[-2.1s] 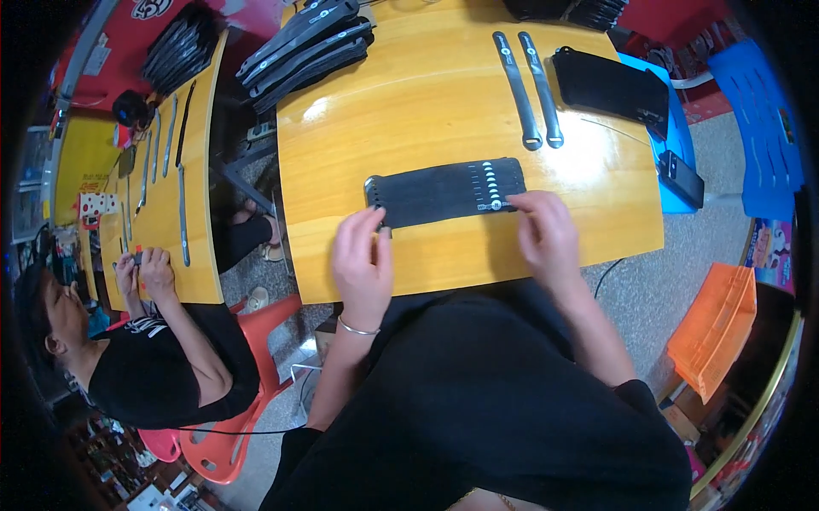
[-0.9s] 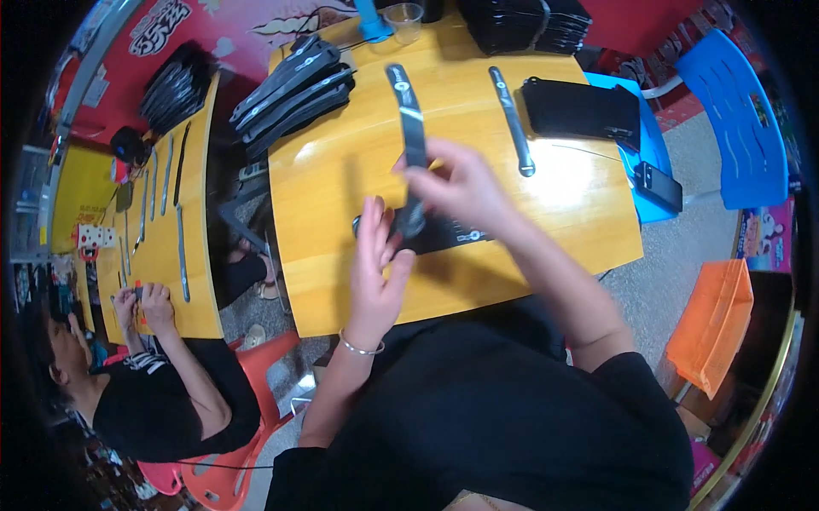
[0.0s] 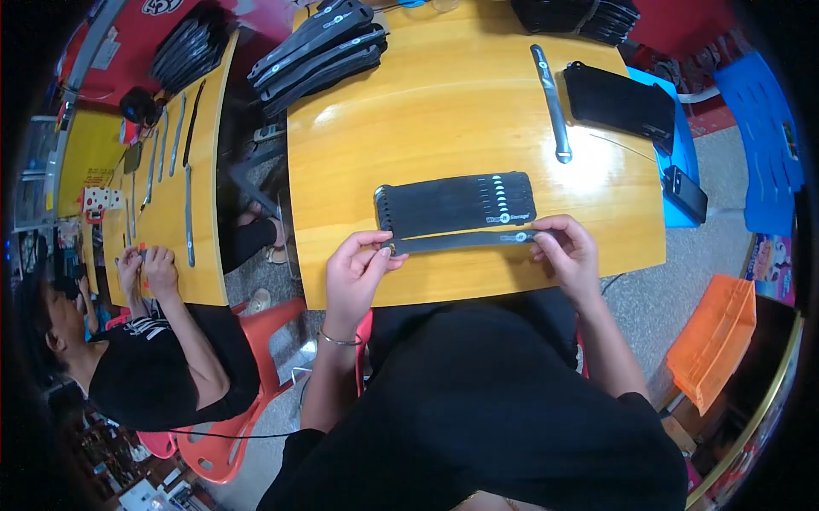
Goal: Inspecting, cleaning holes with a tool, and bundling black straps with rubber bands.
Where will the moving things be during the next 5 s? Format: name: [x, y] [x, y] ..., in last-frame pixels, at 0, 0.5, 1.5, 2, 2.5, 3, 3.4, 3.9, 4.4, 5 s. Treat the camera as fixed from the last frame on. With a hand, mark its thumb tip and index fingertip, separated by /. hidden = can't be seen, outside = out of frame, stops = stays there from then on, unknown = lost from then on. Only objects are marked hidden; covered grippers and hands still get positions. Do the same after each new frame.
black strap with white logo: [553, 101] [553, 101] [553, 101] [553, 101] [553, 101] [553, 101] [553, 101] [553, 101] [553, 101] [509, 95]
right hand: [541, 232]/[532, 220] [537, 225]/[542, 217] [533, 221]/[543, 214] [532, 219]/[544, 213] [530, 217]/[545, 211] [529, 216]/[545, 210] [529, 214]/[546, 209] [534, 219]/[547, 208] [508, 260]/[517, 222] [534, 131]/[544, 112]

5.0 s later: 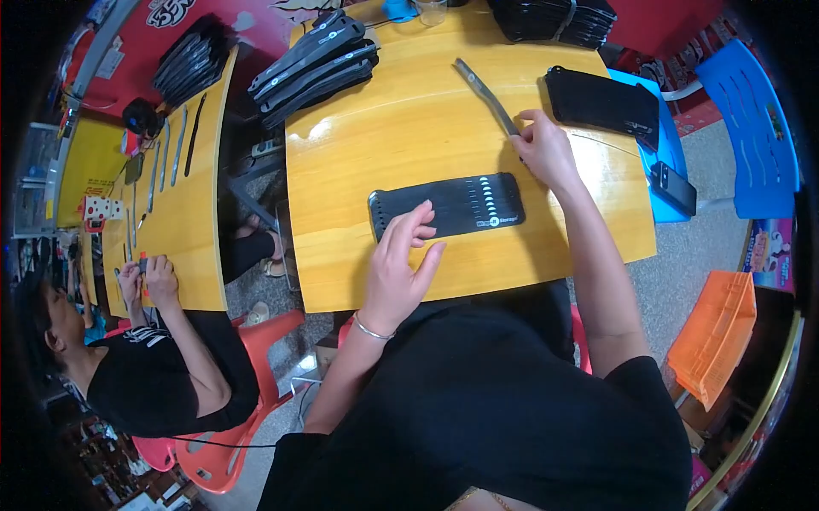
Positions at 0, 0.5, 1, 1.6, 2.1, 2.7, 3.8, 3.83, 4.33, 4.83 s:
black strap with white logo: [491, 102] [483, 243] [464, 236] [452, 278] [451, 277] [441, 250] [446, 235] stops
left hand: [439, 243]/[431, 202] [419, 257]/[423, 251] [387, 251]/[381, 229] [418, 267]/[419, 253] [405, 268]/[400, 263] [387, 263]/[392, 254] [383, 243]/[378, 240] stops
right hand: [517, 135]/[526, 117] [505, 235]/[501, 229] [522, 240]/[522, 233] [497, 307]/[497, 301] [487, 297]/[491, 289] [512, 245]/[505, 241] [522, 221]/[525, 216] stops

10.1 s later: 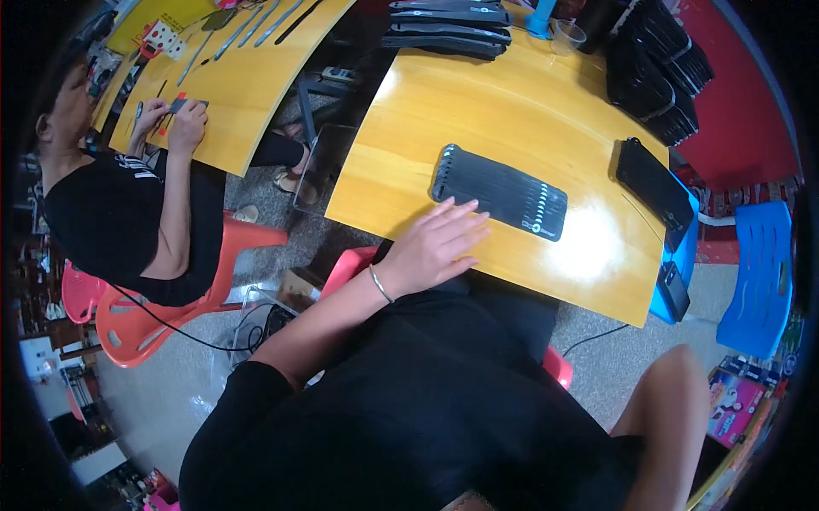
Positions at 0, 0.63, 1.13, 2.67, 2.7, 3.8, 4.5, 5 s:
sheet of overlapping black straps: [499, 192] [499, 192] [499, 192] [499, 192] [499, 192] [507, 185] [489, 190] [482, 261]
left hand: [480, 259]/[497, 226] [486, 248]/[498, 197] [494, 216]/[502, 163] [509, 186]/[523, 152] [503, 186]/[517, 152] unknown
right hand: outside outside [643, 374]/[650, 355] [533, 188]/[551, 156] [538, 189]/[554, 157] [573, 189]/[579, 192] [526, 245]/[533, 239] [528, 333]/[533, 332]

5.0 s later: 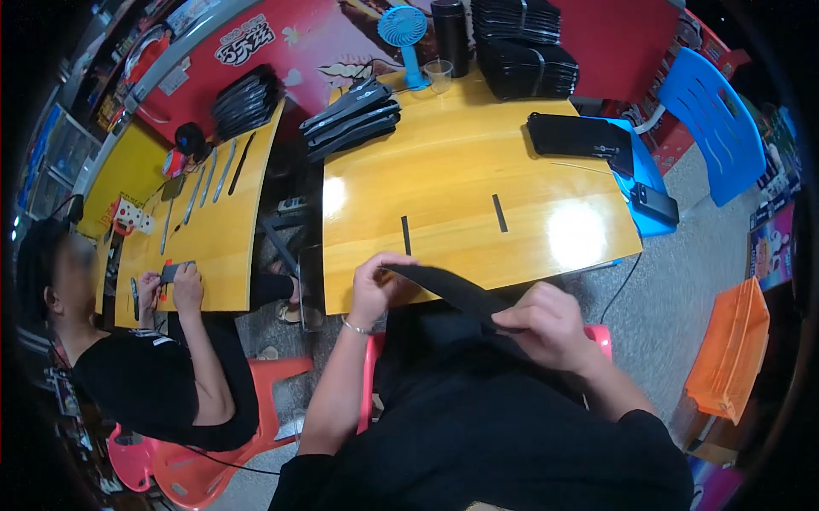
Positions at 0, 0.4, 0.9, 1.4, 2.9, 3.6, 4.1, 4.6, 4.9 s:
sheet of overlapping black straps: [450, 289] [472, 257] [466, 179] [456, 194] [461, 185] [464, 177] stops
left hand: [412, 272]/[411, 261] [415, 239]/[420, 259] [422, 163]/[422, 183] [429, 178]/[421, 170] [437, 183]/[423, 163] [440, 166]/[456, 156] [436, 162]/[455, 156] [435, 163]/[451, 158] [427, 158]/[447, 159]
right hand: [512, 318]/[507, 312] [544, 218]/[543, 217] [507, 140]/[514, 138] [405, 101]/[412, 95] [478, 189]/[472, 165] [476, 201]/[470, 159] [483, 197]/[470, 161] [479, 198]/[467, 163] [473, 201]/[467, 161]

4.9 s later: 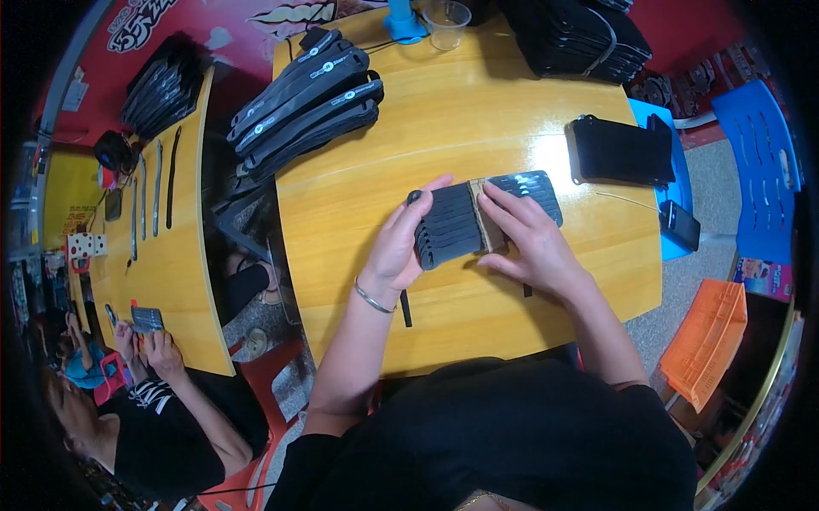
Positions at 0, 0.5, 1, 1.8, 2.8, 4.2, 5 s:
sheet of overlapping black straps: [476, 216] [475, 217] [486, 195] stops
small brown block tool: [488, 216] [478, 198] [399, 235] [392, 233] [398, 233] stops
left hand: [429, 188]/[456, 177] [412, 244]/[387, 201] [378, 219]/[368, 199] [411, 252]/[398, 210] [422, 252]/[401, 194] [422, 252]/[390, 178] [424, 256]/[395, 175]
right hand: [491, 250]/[489, 194] [495, 227]/[496, 197] [434, 272]/[426, 232] [438, 242]/[421, 202] stops

